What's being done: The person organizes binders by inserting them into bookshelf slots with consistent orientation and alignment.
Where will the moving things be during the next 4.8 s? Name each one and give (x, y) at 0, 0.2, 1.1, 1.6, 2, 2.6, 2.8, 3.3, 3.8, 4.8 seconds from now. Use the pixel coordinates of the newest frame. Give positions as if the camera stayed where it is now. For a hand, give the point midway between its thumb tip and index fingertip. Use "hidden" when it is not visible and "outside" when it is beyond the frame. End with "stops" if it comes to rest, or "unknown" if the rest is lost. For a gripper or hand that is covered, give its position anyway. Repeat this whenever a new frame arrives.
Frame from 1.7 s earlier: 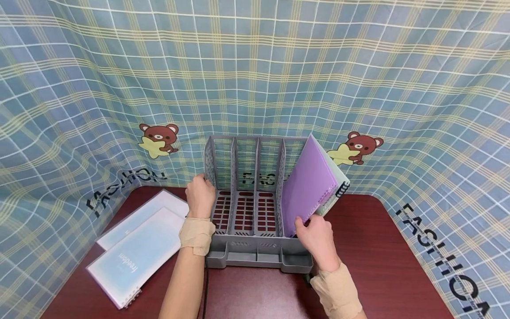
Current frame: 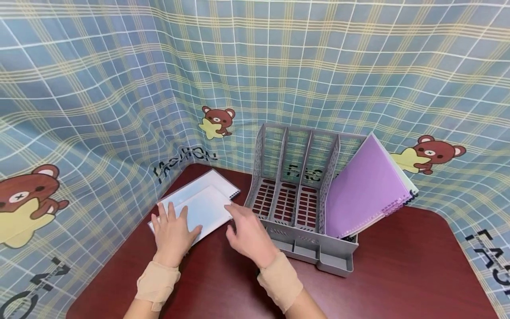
light blue binder with white rings: (194, 217) (192, 216) (192, 215) (191, 213) (190, 211) (191, 210) (191, 207) (182, 190) (207, 172) (345, 150)
left hand: (192, 217) (192, 227) (188, 237) (181, 237) (181, 234) (179, 227) (176, 217) (173, 198) (177, 185) (234, 177)
right hand: (228, 215) (214, 221) (203, 229) (200, 228) (201, 231) (199, 227) (198, 223) (203, 206) (225, 194) (336, 193)

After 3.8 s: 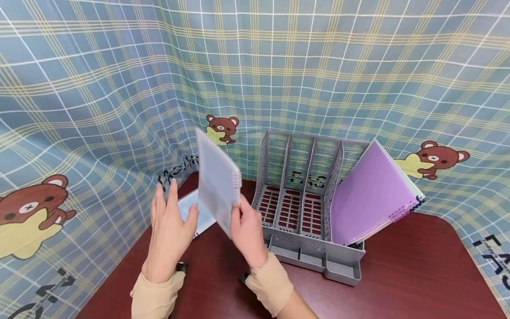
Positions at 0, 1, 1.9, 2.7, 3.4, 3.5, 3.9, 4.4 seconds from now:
light blue binder with white rings: (218, 180) (350, 156) (367, 165) (351, 174) (337, 181) (336, 182) (333, 186) (333, 187)
left hand: (184, 192) (239, 184) (258, 174) stops
right hand: (231, 201) (343, 198) (365, 200) (351, 201) (337, 203) (336, 203) (334, 204) (332, 208)

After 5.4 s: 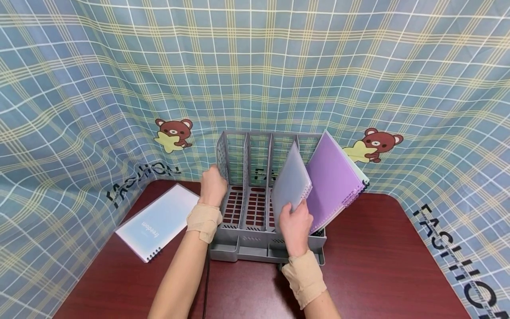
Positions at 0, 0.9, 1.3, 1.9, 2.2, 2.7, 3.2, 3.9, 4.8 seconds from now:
light blue binder with dark rings: (159, 222) (159, 222) (159, 222) (159, 222) (159, 222) (153, 215) (151, 214) (150, 222) (147, 221)
left hand: (220, 176) (217, 172) (197, 175) (164, 212) (160, 227) (157, 239) (157, 243) (149, 252) (144, 251)
right hand: (293, 203) (308, 191) (308, 187) (227, 200) (196, 211) (172, 221) (170, 223) (171, 235) (169, 244)

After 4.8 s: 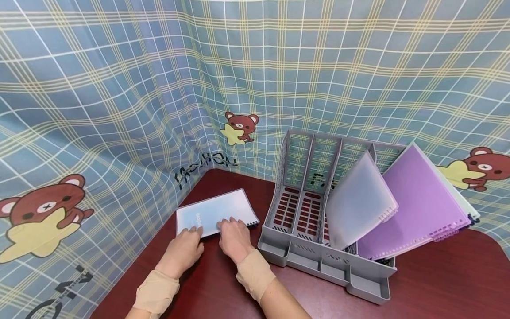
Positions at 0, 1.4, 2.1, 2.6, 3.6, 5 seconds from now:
light blue binder with dark rings: (217, 214) (218, 214) (220, 210) (221, 208) (215, 181) (284, 158)
left hand: (201, 237) (199, 229) (200, 217) (201, 206) (202, 193) (225, 187)
right hand: (223, 234) (221, 232) (222, 220) (223, 217) (228, 201) (271, 189)

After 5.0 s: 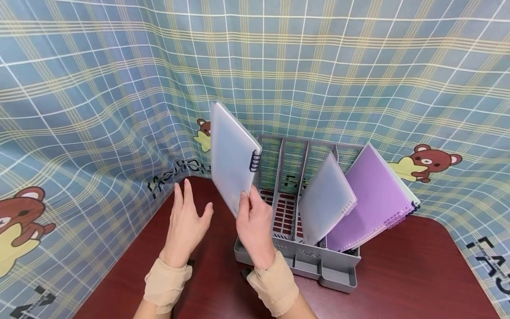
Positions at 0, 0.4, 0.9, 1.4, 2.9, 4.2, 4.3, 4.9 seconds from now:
light blue binder with dark rings: (233, 158) (262, 156) (298, 153) (333, 155) (337, 176) (319, 185) (318, 186) (322, 189)
left hand: (198, 192) (212, 188) (229, 184) (241, 182) (254, 174) (253, 180) stops
right hand: (241, 190) (265, 190) (297, 192) (328, 197) (335, 205) (318, 211) (316, 212) (316, 224)

